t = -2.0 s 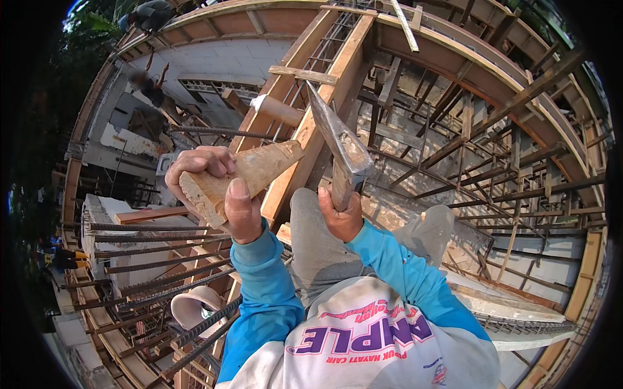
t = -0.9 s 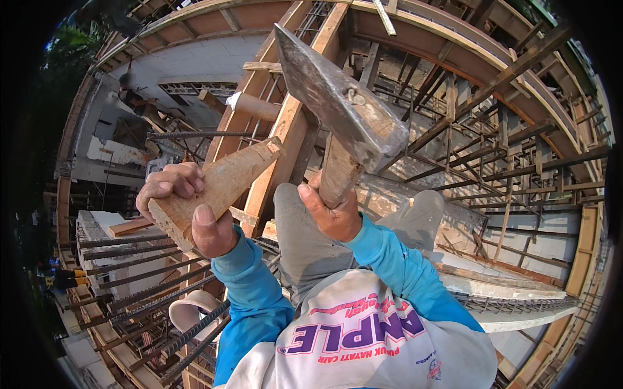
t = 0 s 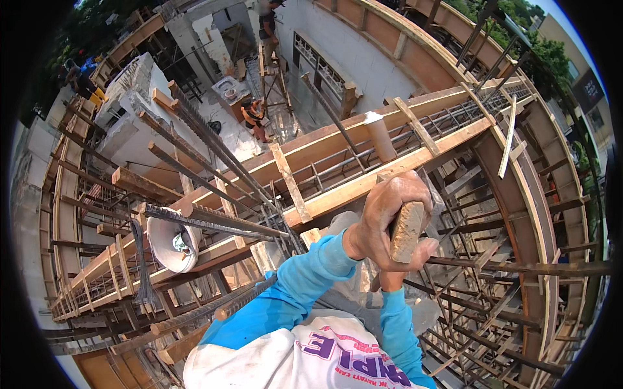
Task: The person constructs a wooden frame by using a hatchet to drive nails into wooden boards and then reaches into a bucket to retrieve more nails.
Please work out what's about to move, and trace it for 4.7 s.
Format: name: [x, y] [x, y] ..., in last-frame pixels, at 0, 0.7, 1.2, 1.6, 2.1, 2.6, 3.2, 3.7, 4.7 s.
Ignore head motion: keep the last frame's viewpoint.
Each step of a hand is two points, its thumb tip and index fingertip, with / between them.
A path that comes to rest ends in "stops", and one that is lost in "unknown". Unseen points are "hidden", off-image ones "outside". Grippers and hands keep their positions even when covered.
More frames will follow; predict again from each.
tapered wooden board: [409, 231] [425, 212] [425, 217] [423, 219] [414, 209] [401, 175] [417, 160] [413, 161] [419, 144]
hatchet with wooden handle: [378, 277] [403, 222] [430, 258] [444, 225] [406, 214] [399, 216] [381, 242] [389, 209] [390, 210]
left hand: [426, 240]/[421, 196] [418, 243]/[402, 191] [419, 249]/[403, 198] [421, 252]/[395, 197] [401, 230]/[389, 185] [389, 152]/[376, 123] [413, 130]/[406, 102] [410, 135]/[403, 108] [430, 107]/[415, 79]
right hand: [388, 248]/[388, 252] [383, 243]/[381, 245] [393, 239]/[390, 242] [400, 242]/[398, 250] [380, 248]/[378, 254] [385, 246]/[384, 253] [367, 263]/[366, 267] [374, 228]/[376, 236] [378, 236]/[384, 234]

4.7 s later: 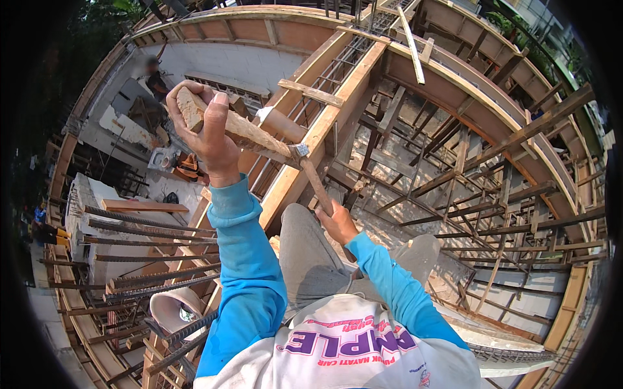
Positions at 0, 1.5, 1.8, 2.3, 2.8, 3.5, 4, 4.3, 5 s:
tapered wooden board: [239, 130] [231, 117] [211, 128] [240, 144] [263, 141] [251, 143] [290, 180] [343, 205] [325, 198]
hatchet with wooden handle: [315, 183] [365, 162] [336, 203] [316, 180] [320, 188] [337, 211] [400, 213] [448, 217] [369, 174]
left hand: [221, 97]/[201, 85] [258, 111]/[224, 97] [238, 117]/[207, 105] [219, 129]/[197, 107] [242, 126]/[218, 107] [204, 131]/[191, 112] [194, 179]/[201, 178] [248, 196]/[256, 197] [288, 219]/[295, 210]
right hand: [318, 212]/[326, 206] [337, 192]/[342, 199] [328, 218]/[335, 220] [318, 207]/[323, 208] [326, 209]/[329, 211] [337, 234]/[342, 234] [398, 210]/[390, 210] [455, 201]/[447, 194] [326, 196]/[343, 173]

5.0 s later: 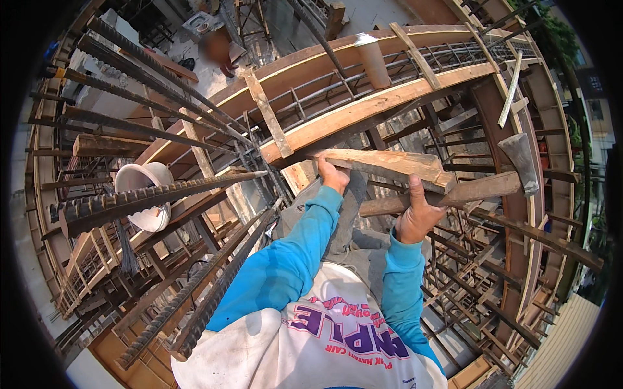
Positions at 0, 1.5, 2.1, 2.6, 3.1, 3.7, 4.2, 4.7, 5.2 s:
tapered wooden board: [385, 165] [328, 151] [321, 153] [317, 153] [314, 157] [328, 149] [428, 168] [424, 184] [463, 149]
hatchet with wooden handle: [467, 191] [360, 120] [349, 122] [346, 122] [343, 127] [369, 121] [521, 205] [443, 268] [404, 234]
left hand: [319, 153]/[331, 148] [304, 160]/[318, 152] [304, 165]/[320, 154] [302, 163]/[321, 152] [305, 161]/[325, 152] [313, 161]/[325, 155] [354, 140]/[379, 144] [387, 111]/[396, 119] [483, 130]/[466, 96]
right hand: [416, 177]/[441, 167] [319, 150]/[344, 133] [314, 155]/[335, 137] [311, 156]/[331, 138] [308, 160]/[328, 142] [325, 149]/[346, 131] [492, 201]/[502, 191] [464, 267]/[461, 255] [393, 233]/[386, 234]

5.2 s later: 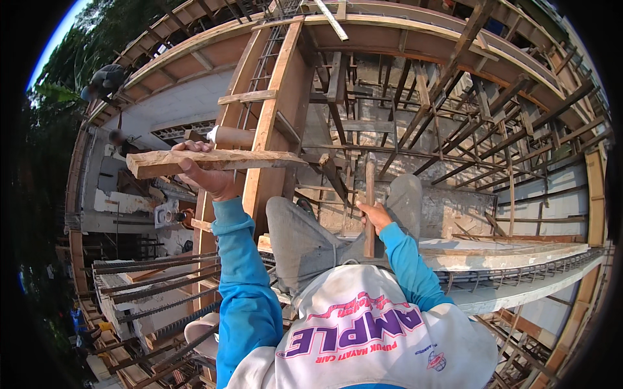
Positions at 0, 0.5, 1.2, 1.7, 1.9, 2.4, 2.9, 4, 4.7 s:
tapered wooden board: [214, 160] [182, 149] [180, 148] [179, 146] [180, 156] [175, 157] [177, 155] [176, 156] [181, 151]
hatchet with wooden handle: [370, 193] [322, 188] [274, 178] [261, 165] [259, 169] [265, 171] [257, 150] [304, 204] [262, 164]
left hand: [181, 164]/[188, 147] [180, 143]/[167, 131] [177, 151]/[176, 133] [168, 158]/[171, 132] [159, 172]/[164, 146] [163, 169]/[166, 142] [166, 165]/[168, 141] [165, 169]/[167, 141] [177, 163]/[178, 134]
right hand: [359, 203]/[361, 209] [324, 213]/[331, 211] [282, 197]/[287, 194] [269, 191]/[274, 191] [271, 197]/[278, 193] [277, 186]/[281, 185] [259, 182]/[264, 182] [307, 221]/[314, 223] [265, 193]/[270, 197]

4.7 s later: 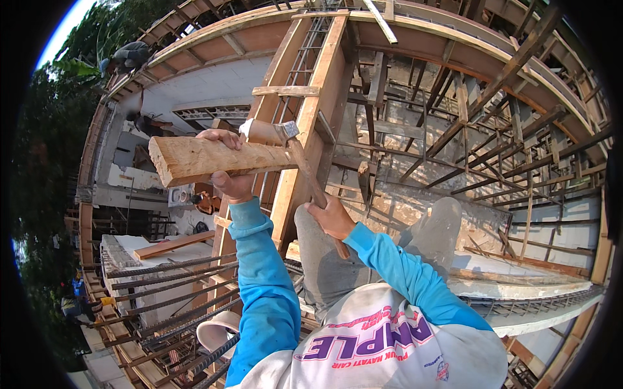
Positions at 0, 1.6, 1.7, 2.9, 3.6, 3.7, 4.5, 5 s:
tapered wooden board: [222, 159] [238, 169] [238, 171] [216, 184] [225, 172] [222, 179] [234, 185] [230, 186]
hatchet with wooden handle: [308, 173] [314, 188] [315, 187] [293, 189] [296, 178] [294, 170] [320, 195] [318, 192]
left hand: [218, 177]/[217, 135] [248, 185]/[239, 148] [247, 188]/[236, 147] [199, 214]/[196, 168] [213, 181]/[209, 158] [214, 188]/[209, 164] [241, 196]/[228, 165] [236, 198]/[225, 167]
right hand: [308, 206]/[312, 210] [325, 216]/[329, 208] [324, 214]/[329, 207] [312, 218]/[315, 206] [312, 204]/[316, 188] [313, 203]/[317, 187] [331, 215]/[334, 210] [337, 213]/[343, 212]

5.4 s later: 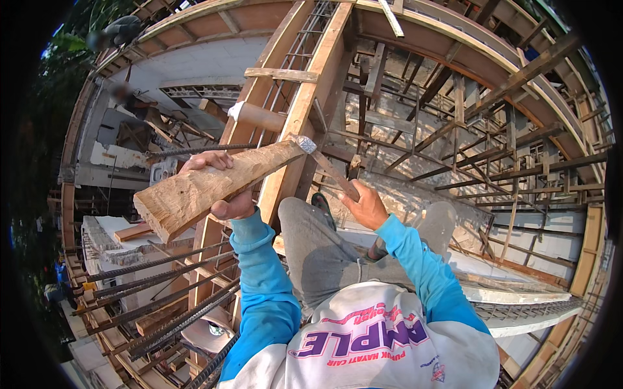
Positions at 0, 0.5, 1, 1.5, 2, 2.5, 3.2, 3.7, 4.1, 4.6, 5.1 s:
tapered wooden board: [220, 182] [234, 173] [221, 172] [218, 172] [222, 169] [228, 169] [223, 171] [216, 172] stops
hatchet with wooden handle: [331, 171] [337, 188] [317, 175] [317, 174] [314, 168] [341, 188] [322, 165] [318, 187] [326, 180] [309, 173] [335, 185]
left hand: [220, 210]/[207, 161] [231, 196]/[219, 153] [207, 199]/[202, 155] [207, 198]/[202, 155] [213, 199]/[206, 157] [221, 196]/[212, 154] [215, 194]/[208, 150] [216, 191]/[208, 147] [222, 194]/[213, 151] [223, 197]/[214, 151] [213, 196]/[208, 152]
right hand: [342, 198]/[349, 189] [337, 209]/[343, 206] [324, 195]/[331, 197] [325, 203]/[330, 203] [322, 199]/[329, 200] [342, 207]/[348, 208] [322, 196]/[326, 194] [318, 200]/[324, 194] [332, 204]/[336, 203] [320, 201]/[325, 195] [340, 208]/[347, 210]

